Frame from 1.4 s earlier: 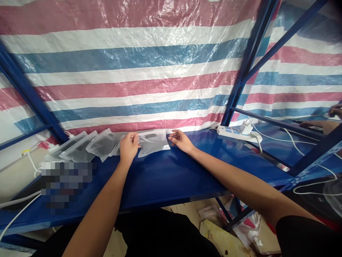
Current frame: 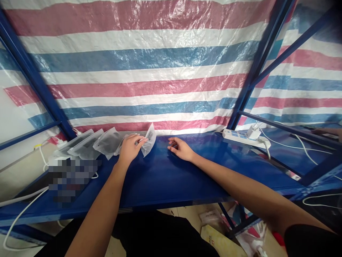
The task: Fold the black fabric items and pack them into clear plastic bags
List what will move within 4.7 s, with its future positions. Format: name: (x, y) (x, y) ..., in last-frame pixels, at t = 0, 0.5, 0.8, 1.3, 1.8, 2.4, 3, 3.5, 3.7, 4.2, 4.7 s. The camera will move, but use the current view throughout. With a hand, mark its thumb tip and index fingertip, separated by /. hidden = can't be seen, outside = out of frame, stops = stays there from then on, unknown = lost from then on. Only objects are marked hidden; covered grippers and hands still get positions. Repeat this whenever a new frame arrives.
frosted clear plastic bag: (149, 140) (159, 139) (158, 140) (156, 140) (159, 142) (168, 138) (150, 137) (142, 139) (143, 140) (140, 139) (136, 138)
black fabric cap with orange logo: (149, 140) (152, 140) (154, 140) (156, 141) (161, 144) (169, 139) (179, 135) (204, 122) (196, 133) (165, 156) (173, 150)
left hand: (147, 140)/(146, 141) (158, 149)/(159, 151) (156, 145)/(156, 146) (144, 136)/(144, 137) (154, 145)/(155, 145) (156, 142)/(151, 131) (141, 137)/(139, 146) (133, 136)/(128, 128) (135, 139)/(139, 136) (137, 140)/(138, 134) (159, 151)/(162, 148)
right hand: (169, 148)/(168, 142) (161, 152)/(156, 150) (167, 144)/(163, 143) (174, 138)/(172, 138) (167, 148)/(163, 142) (169, 142)/(167, 140) (184, 126)/(185, 129) (213, 107)/(212, 107) (203, 98)/(201, 101) (166, 155)/(165, 148) (190, 147)/(192, 148)

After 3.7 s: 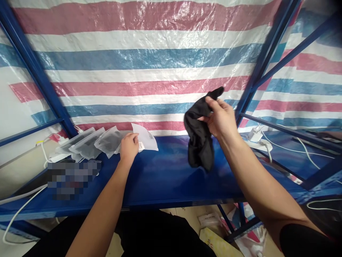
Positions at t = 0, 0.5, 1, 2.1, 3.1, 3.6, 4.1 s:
frosted clear plastic bag: (145, 138) (142, 137) (137, 137) (140, 137) (149, 142) (155, 148) (155, 150)
black fabric cap with orange logo: (199, 132) (167, 155) (176, 149) (214, 156) (203, 159) (205, 156) (205, 156)
left hand: (137, 137)/(141, 135) (138, 139)/(140, 133) (160, 151)/(164, 148) (147, 144)/(146, 143) (148, 151)/(153, 152) (154, 150)/(157, 149) (161, 153)/(160, 147)
right hand: (206, 97)/(205, 101) (168, 155)/(167, 148) (191, 148)/(193, 148) (194, 168)/(200, 155) (194, 144)/(203, 148) (168, 160)/(162, 151) (165, 162)/(161, 160)

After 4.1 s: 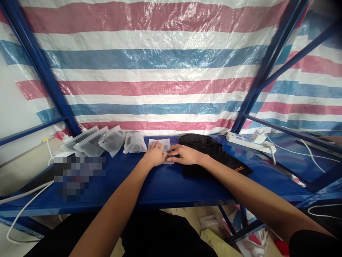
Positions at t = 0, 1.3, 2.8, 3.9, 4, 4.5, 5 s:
frosted clear plastic bag: (135, 143) (148, 133) (165, 139) (168, 138) (164, 135) (158, 135) (154, 147)
black fabric cap with orange logo: hidden (148, 134) (164, 139) (170, 137) (170, 135) (181, 129) (187, 130)
left hand: (164, 153)/(163, 147) (146, 142)/(147, 124) (152, 136)/(154, 137) (159, 138)/(157, 144) (156, 135)/(154, 141) (150, 132)/(147, 139) (150, 143)/(148, 135)
right hand: (169, 161)/(165, 159) (168, 157)/(163, 149) (182, 136)/(180, 137) (175, 140)/(174, 140) (177, 136)/(176, 136) (190, 125)/(189, 126) (197, 120)/(200, 121)

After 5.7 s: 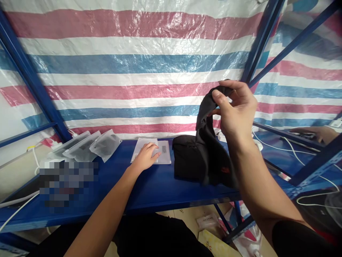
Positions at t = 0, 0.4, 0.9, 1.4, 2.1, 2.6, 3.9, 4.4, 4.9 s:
frosted clear plastic bag: (165, 154) (165, 154) (165, 154) (165, 154) (165, 154) (165, 154) (155, 157) (157, 159) (158, 158)
frosted clear plastic bag: (145, 149) (145, 149) (144, 149) (144, 148) (145, 149) (145, 151) (152, 154) (154, 155) (154, 156)
black fabric cap with orange logo: (191, 159) (191, 159) (191, 159) (191, 159) (191, 159) (191, 168) stops
black fabric cap with orange logo: (210, 136) (201, 121) (195, 154) (196, 149) stops
left hand: (160, 153)/(160, 150) (160, 153)/(160, 151) (160, 154)/(161, 152) (161, 157)/(162, 155) (168, 161)/(168, 154) (177, 171)/(183, 171) (154, 152)/(150, 151) (156, 152)/(151, 147) (157, 151)/(156, 147)
right hand: (215, 92)/(220, 84) (218, 92)/(222, 85) (176, 134)/(179, 131) (186, 160)/(182, 145) (216, 157)/(212, 151) (197, 176)/(196, 176) (163, 146)/(160, 138) (162, 149)/(162, 151) (162, 150)/(162, 149)

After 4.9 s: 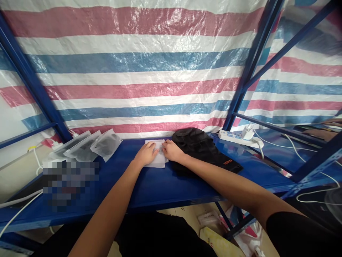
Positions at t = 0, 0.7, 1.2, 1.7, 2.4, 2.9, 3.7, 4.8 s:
frosted clear plastic bag: (159, 157) (153, 156) (148, 156) (150, 160) stops
frosted clear plastic bag: (156, 154) (151, 153) (146, 154) (149, 157) stops
frosted clear plastic bag: (106, 144) (106, 144) (106, 144) (112, 139) (149, 141) (151, 145) (150, 148) (154, 146)
black fabric cap: hidden hidden hidden hidden (150, 140) (155, 141) (152, 143) (159, 145)
left hand: (158, 150)/(157, 146) (153, 148)/(150, 144) (145, 142)/(143, 137) (112, 143)/(101, 133) (142, 142)/(146, 135) (146, 141)/(150, 139) (147, 141)/(150, 144) (157, 148)/(165, 139)
right hand: (163, 148)/(163, 147) (161, 151)/(158, 144) (159, 150)/(158, 154) (158, 152)/(156, 149) (158, 147)/(154, 137) (163, 138)/(160, 138) (159, 147)/(151, 142) (159, 148)/(156, 140)

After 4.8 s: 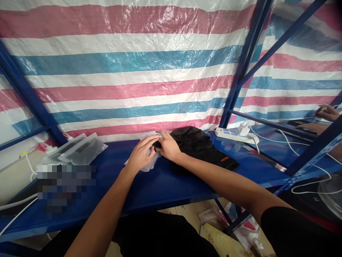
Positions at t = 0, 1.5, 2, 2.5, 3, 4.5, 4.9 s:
frosted clear plastic bag: (151, 146) (152, 141) (143, 140) (139, 134) (136, 140) (149, 155) (140, 155)
black fabric cap: (157, 145) (169, 128) (170, 128) (157, 142) (158, 143) (167, 137) (160, 141)
left hand: (154, 148)/(162, 139) (145, 137)/(142, 135) (133, 136)/(127, 134) (132, 133)/(131, 133) (127, 132)/(126, 132) (148, 151)/(146, 144) (161, 160)/(160, 148)
right hand: (156, 148)/(153, 141) (170, 129)/(170, 135) (176, 129)/(173, 128) (161, 138)/(158, 139) (159, 139)/(160, 138) (169, 132)/(169, 135) (164, 135)/(161, 138)

